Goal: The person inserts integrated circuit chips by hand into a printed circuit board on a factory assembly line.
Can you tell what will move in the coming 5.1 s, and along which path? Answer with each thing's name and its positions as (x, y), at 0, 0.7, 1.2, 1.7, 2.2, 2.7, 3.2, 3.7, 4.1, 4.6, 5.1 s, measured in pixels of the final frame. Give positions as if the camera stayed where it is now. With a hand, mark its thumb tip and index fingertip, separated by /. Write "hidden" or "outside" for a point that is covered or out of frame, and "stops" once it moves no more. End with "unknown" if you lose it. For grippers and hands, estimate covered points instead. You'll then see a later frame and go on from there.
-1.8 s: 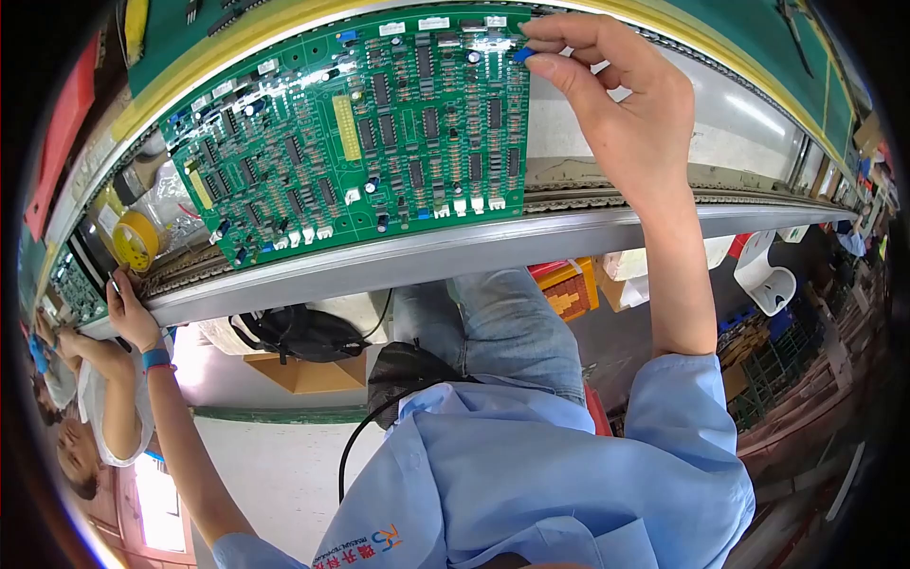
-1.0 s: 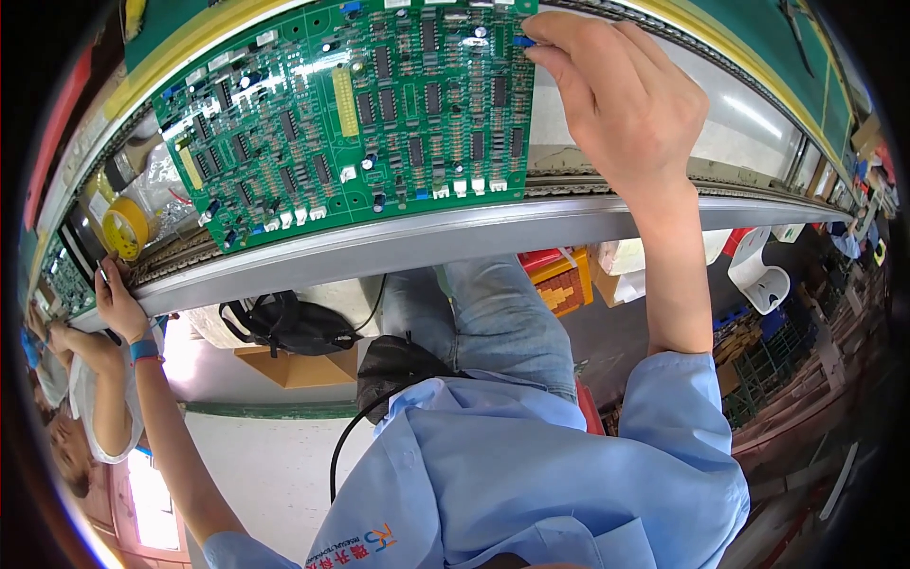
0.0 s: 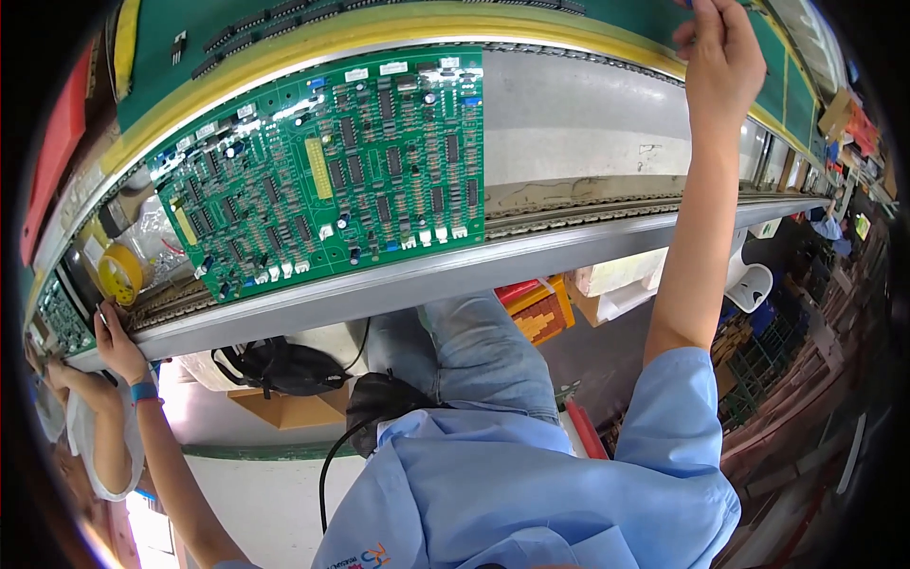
small blue component: (687, 3) (483, 79) (474, 80) (467, 85) (461, 90) stops
small blue component: hidden hidden hidden hidden hidden outside outside (441, 25) (273, 135) (226, 177) (220, 191)
right hand: outside (497, 84)/(481, 66) (499, 88)/(493, 47) (499, 86)/(491, 59) outside outside outside (289, 123)/(253, 130) (297, 123)/(260, 101) (242, 152)/(218, 148) (248, 170)/(209, 159)

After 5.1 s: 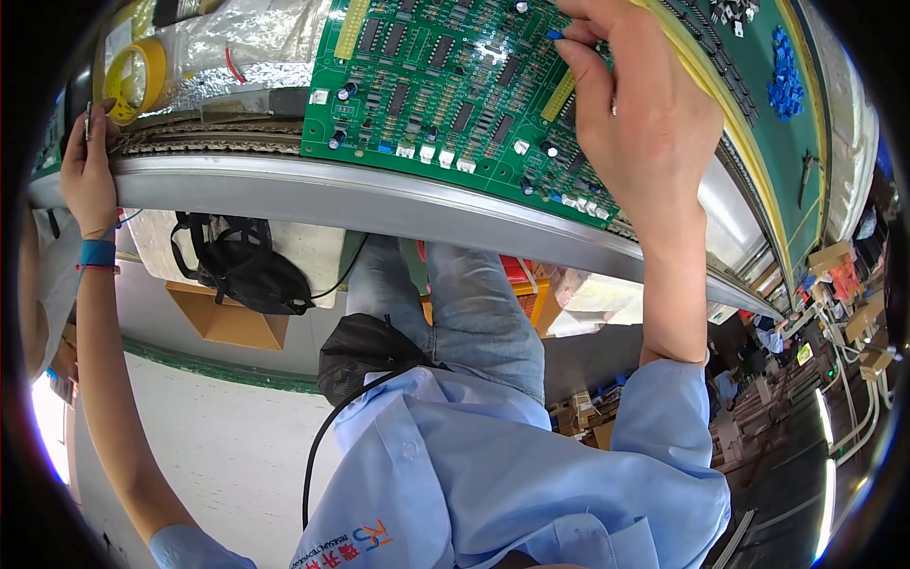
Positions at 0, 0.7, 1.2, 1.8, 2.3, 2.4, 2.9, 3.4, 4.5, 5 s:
small blue component: hidden hidden hidden (774, 121) (586, 38) (580, 29) stops
left hand: (98, 116)/(105, 100) (99, 133)/(104, 118) (100, 130)/(105, 116) (103, 120)/(113, 109) stops
right hand: (594, 52)/(644, 27) (770, 124)/(782, 117) (762, 96)/(770, 87) (778, 131)/(777, 116) (621, 44)/(611, 2) (600, 42)/outside (587, 12)/(640, 6) (784, 64)/(797, 49) (786, 93)/(791, 86) (791, 89)/(798, 85)

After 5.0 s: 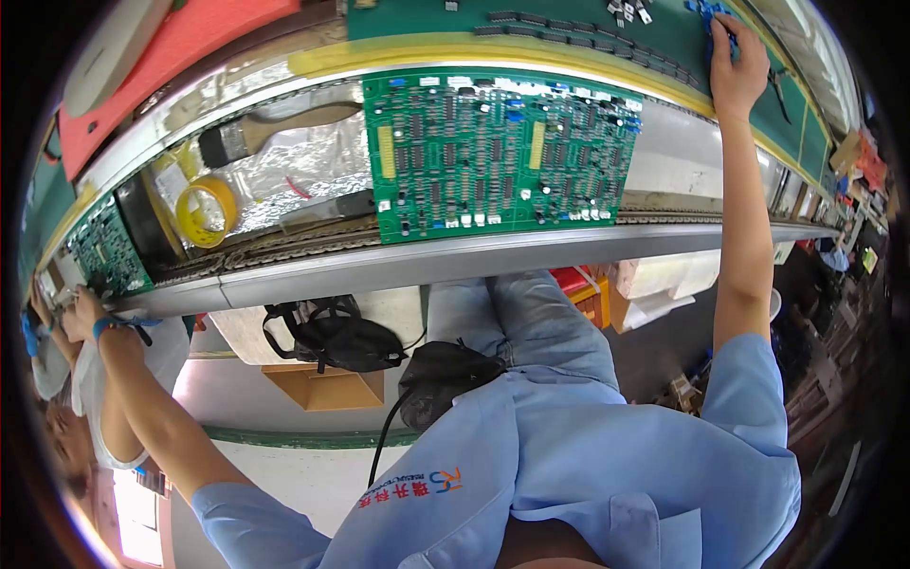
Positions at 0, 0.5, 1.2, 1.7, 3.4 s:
small blue component: hidden hidden hidden (727, 38) (650, 169)
green circuit board: (108, 250) (110, 259) (144, 239) (216, 199) (469, 166)
left hand: (73, 299)/(74, 311) (81, 295)/(82, 319) (90, 277)/(96, 282) (129, 253)/(136, 252) (201, 346)/(208, 339)
right hand: (706, 17)/(710, 8) (721, 20)/(725, 17) (708, 16)/(710, 5) (719, 17)/(715, 7) (641, 175)/(656, 167)

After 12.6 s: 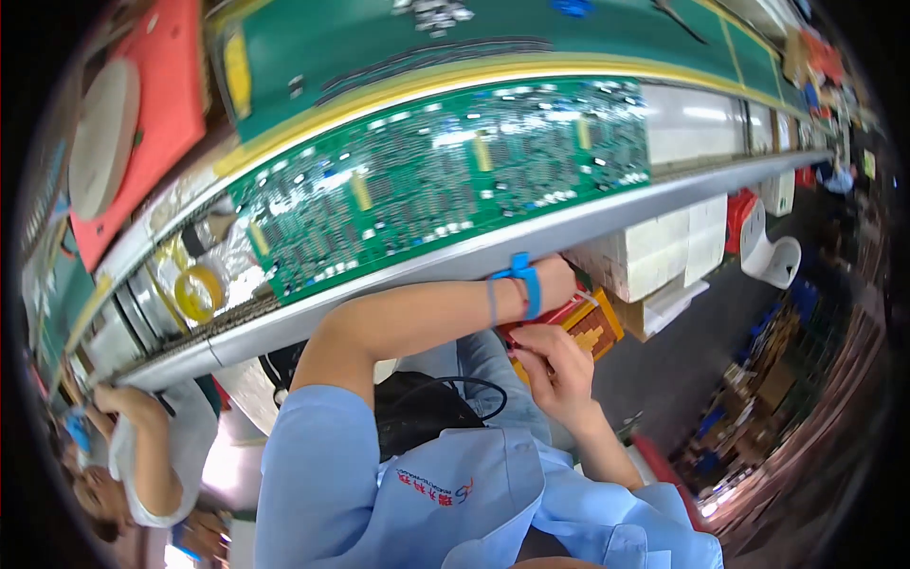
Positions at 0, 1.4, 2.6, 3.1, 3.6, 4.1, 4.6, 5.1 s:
left hand: (555, 295)/(548, 292) (579, 365)/(565, 356) (673, 415)/(682, 407) (713, 371)/(712, 365) (733, 342)/(727, 342) (768, 255)/(762, 255) (778, 167)/(773, 169) (778, 150)/(778, 142)
right hand: (519, 350)/(521, 337) (594, 469)/(602, 464) (720, 419)/(726, 414) (734, 368)/(737, 359) (785, 247)/(790, 244) (779, 242)/(778, 240) (799, 222)/(796, 219) (797, 192)/(793, 188)

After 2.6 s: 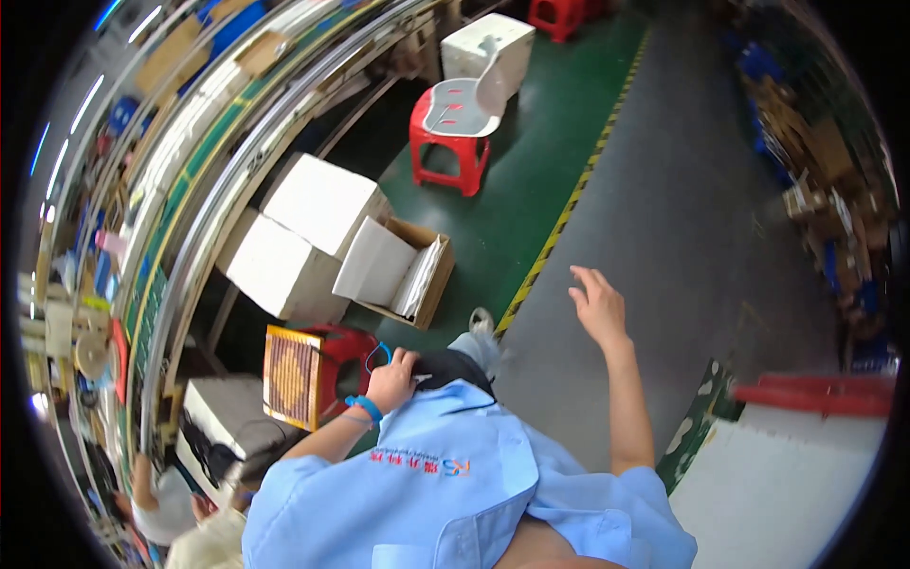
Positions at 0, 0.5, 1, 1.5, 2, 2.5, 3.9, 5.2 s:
left hand: (412, 379)/(416, 358) (438, 270)/(436, 266) (422, 213)/(424, 222) (314, 148)/(318, 154) (280, 115)/(283, 121) (272, 113)/(270, 111) (328, 64)/(327, 65) (328, 64)/(325, 69)
right hand: (575, 294)/(577, 272) (609, 198)/(603, 185) (490, 56)/(495, 46) (496, 62)/(500, 62) (460, 31)/(460, 34) (419, 34)/(419, 39) (318, 59)/(312, 61) (329, 63)/(325, 69)

